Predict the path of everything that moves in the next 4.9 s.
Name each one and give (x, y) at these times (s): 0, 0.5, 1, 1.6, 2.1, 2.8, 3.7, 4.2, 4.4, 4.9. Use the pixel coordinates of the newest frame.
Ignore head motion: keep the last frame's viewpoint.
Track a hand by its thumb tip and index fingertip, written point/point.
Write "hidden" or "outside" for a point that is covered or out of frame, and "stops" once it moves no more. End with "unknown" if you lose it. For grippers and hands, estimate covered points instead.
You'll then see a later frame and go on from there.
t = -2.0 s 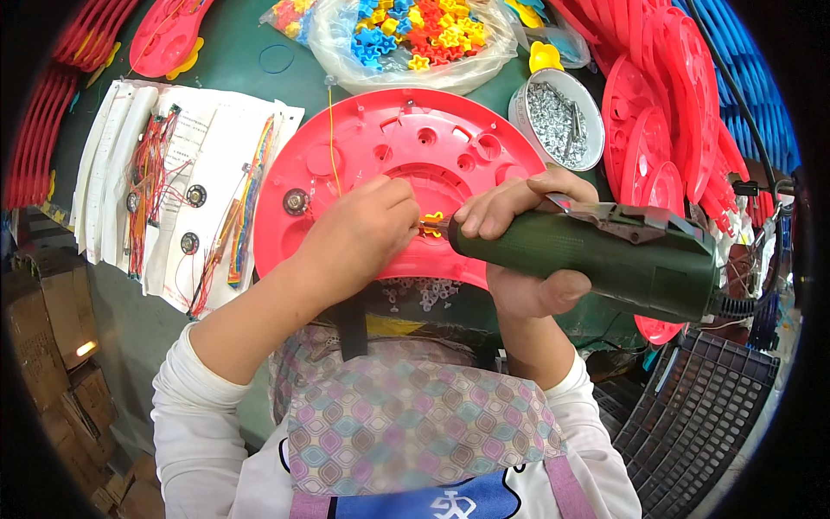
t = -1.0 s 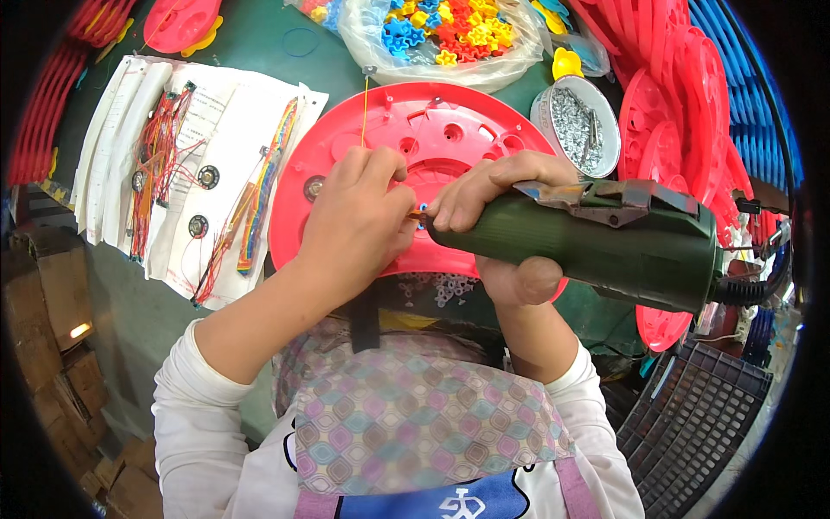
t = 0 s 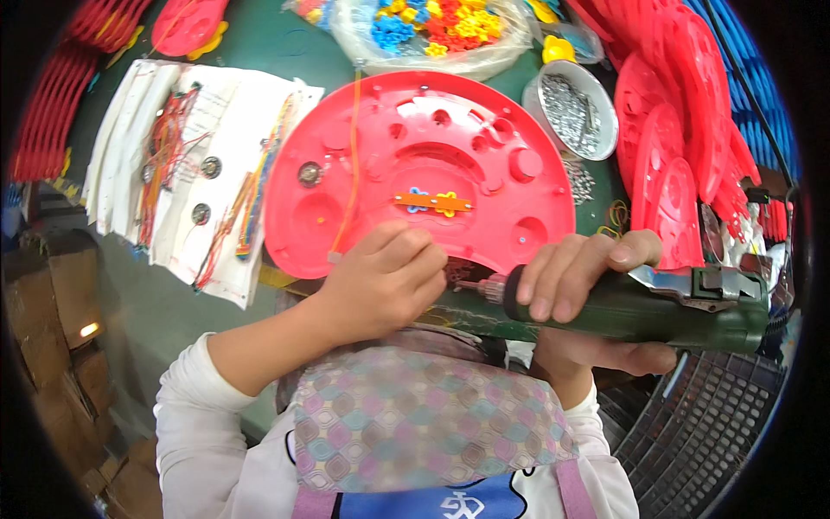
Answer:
green electric screwdriver: (635, 306) (633, 283) (667, 278) (686, 269) (676, 264) (669, 306) (657, 312) (652, 294) (654, 289) (672, 253)
small round speaker: (310, 173) (311, 195) (499, 126) (508, 140) (525, 140) (529, 147) stops
left hand: (427, 291)/(429, 279) (306, 203)/(308, 173) (493, 133)/(496, 114) (484, 146)/(498, 126) (487, 157)/(506, 140) (513, 256)/(519, 241) (497, 282)/(497, 252) (498, 278)/(494, 253) (494, 262)/(498, 249) (499, 263)/(509, 247)
right hand: (663, 395)/(622, 253) (680, 345)/(620, 218) (701, 330)/(659, 222) (698, 274)/(679, 205) (689, 273)/(671, 201) (686, 364)/(684, 245) (655, 355)/(646, 246) (630, 321)/(609, 229) (625, 311)/(593, 212) (673, 253)/(655, 191)

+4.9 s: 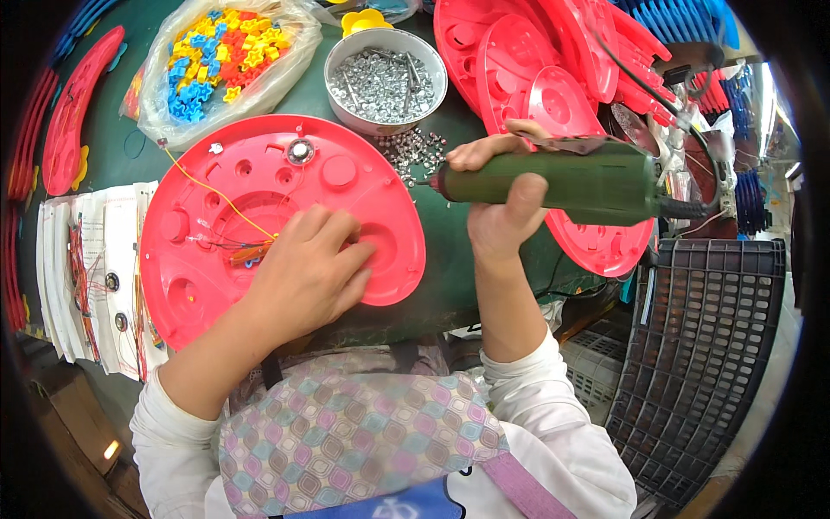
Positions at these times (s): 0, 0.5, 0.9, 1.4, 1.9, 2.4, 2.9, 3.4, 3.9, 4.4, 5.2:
green electric screwdriver: (551, 182) (552, 231) (284, 295) (160, 301) (156, 328) (160, 299) (152, 292) (279, 381) (608, 192) (541, 93) (555, 111)
left hand: (360, 272)/(362, 252) (336, 242)/(326, 214) (242, 295)/(232, 287) (204, 312)/(190, 306) (198, 312)/(183, 314) (204, 321)/(187, 321) (208, 323)/(189, 321) (224, 321)/(209, 327) (393, 179)/(373, 165) (367, 110)/(379, 104) (368, 123)/(370, 108)
right hand: (540, 186)/(507, 117) (644, 292)/(541, 115) (422, 405)/(218, 181) (201, 374)/(130, 214) (143, 383)/(141, 236) (141, 348)/(144, 235) (129, 356)/(133, 258) (454, 504)/(174, 250) (646, 200)/(592, 103) (495, 52)/(500, 41) (568, 83)/(530, 39)

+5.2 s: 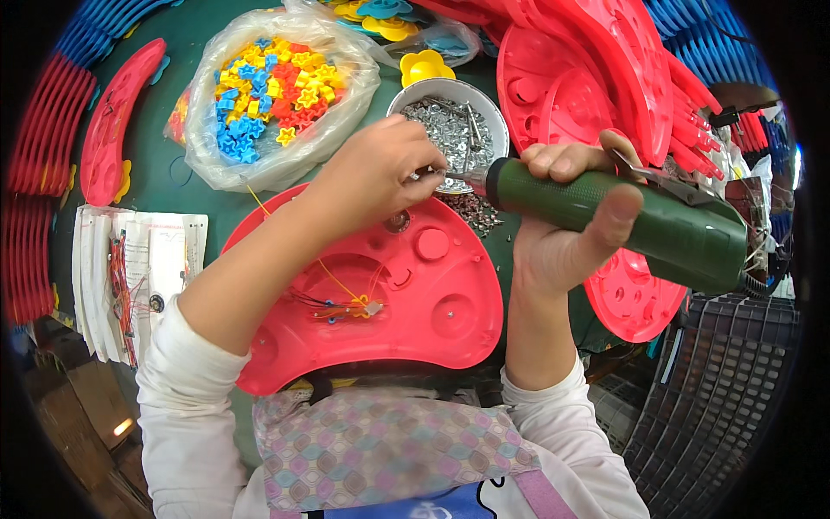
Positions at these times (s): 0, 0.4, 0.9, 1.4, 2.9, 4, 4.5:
green electric screwdriver: (617, 218) (567, 238) (563, 249) (562, 239) (497, 230) (611, 267) (480, 254)
left hand: (429, 181)/(432, 166) (385, 215)/(381, 199) (389, 221)/(381, 210) (389, 227)/(389, 215) (382, 242)/(370, 223) (321, 272)/(331, 260) (292, 282)/(285, 270)
right hand: (637, 202)/(603, 125) (627, 259)/(559, 135) (617, 277)/(552, 142) (558, 237)/(542, 145) (527, 231)/(484, 132) (599, 241)/(630, 216) (339, 300)/(337, 267)

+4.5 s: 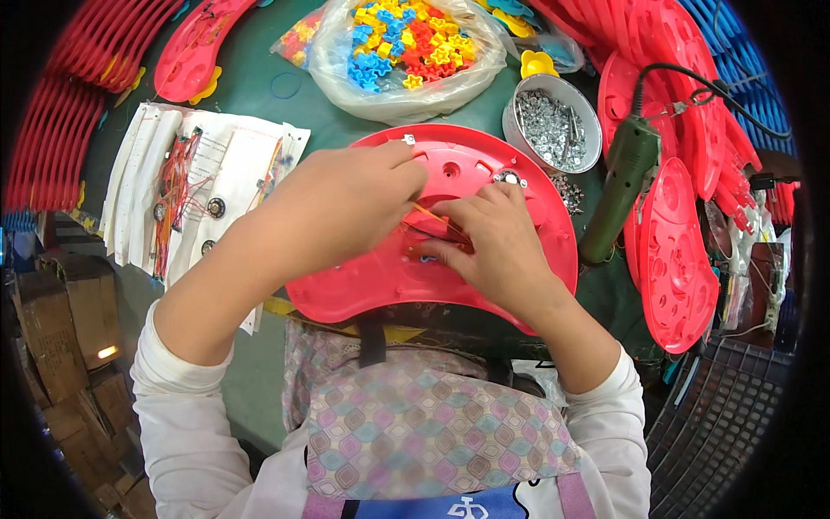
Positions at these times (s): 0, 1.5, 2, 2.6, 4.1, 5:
left hand: (399, 210)/(397, 195) (408, 209)/(400, 177) (407, 211)/(402, 188) (400, 209)/(395, 203) (432, 200)/(432, 167) (430, 208)/(426, 175)
right hand: (430, 244)/(437, 211) (434, 193)/(430, 181) (432, 189)/(425, 179) (455, 176)/(454, 167) (457, 169)/(450, 158) (459, 170)/(455, 164)

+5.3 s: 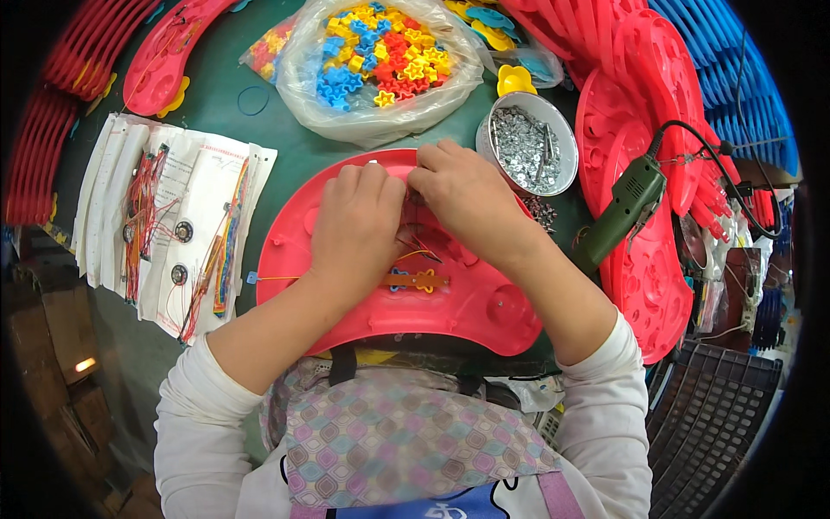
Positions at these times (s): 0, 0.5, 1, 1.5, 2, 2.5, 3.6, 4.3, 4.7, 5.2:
red plastic toy tray: (403, 247) (403, 247) (403, 247) (400, 243) (357, 125) (173, 32) stops
yellow plastic flower: (515, 80) (515, 80) (515, 80) (515, 80) (513, 80) (511, 80) (276, 273) (267, 269) stops
blue plastic flower: hidden hidden hidden hidden hidden hidden hidden (471, 189) (476, 288) (476, 288)
circuit strip with wires: (415, 280) (415, 280) (415, 280) (415, 280) (347, 147) (165, 33) hidden hidden hidden hidden
left hand: (400, 231)/(397, 196) (402, 228)/(400, 199) (364, 237)/(379, 184) (282, 271)/(275, 235) (175, 192)/(174, 167) (121, 95)/(121, 95) (277, 293)/(292, 244) (320, 316)/(331, 280) (326, 380)/(343, 370) (331, 370)/(335, 356)
right hand: (423, 197)/(420, 193) (436, 208)/(423, 197) (468, 223)/(469, 223) (452, 219)/(459, 213) (565, 85)/(556, 77) (489, 94)/(514, 64) (478, 34)/(479, 26) (504, 170)/(499, 168) (583, 271)/(599, 255) (654, 279)/(666, 277)

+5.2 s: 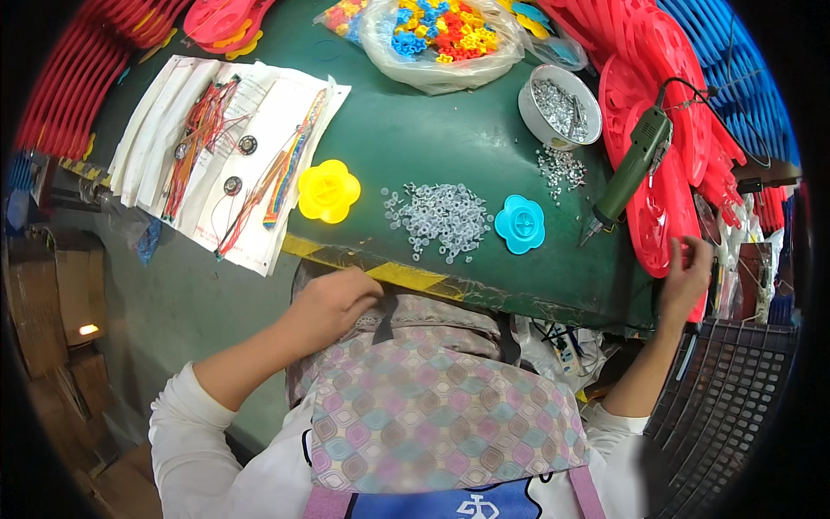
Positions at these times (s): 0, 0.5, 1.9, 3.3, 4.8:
red plastic toy tray: (667, 221) hidden (453, 156) (435, 172) (428, 189)
left hand: (370, 305)/(377, 290) (412, 305)/(427, 283) (312, 194)/(314, 159) (332, 195)/(307, 171) (419, 54)/(417, 43)

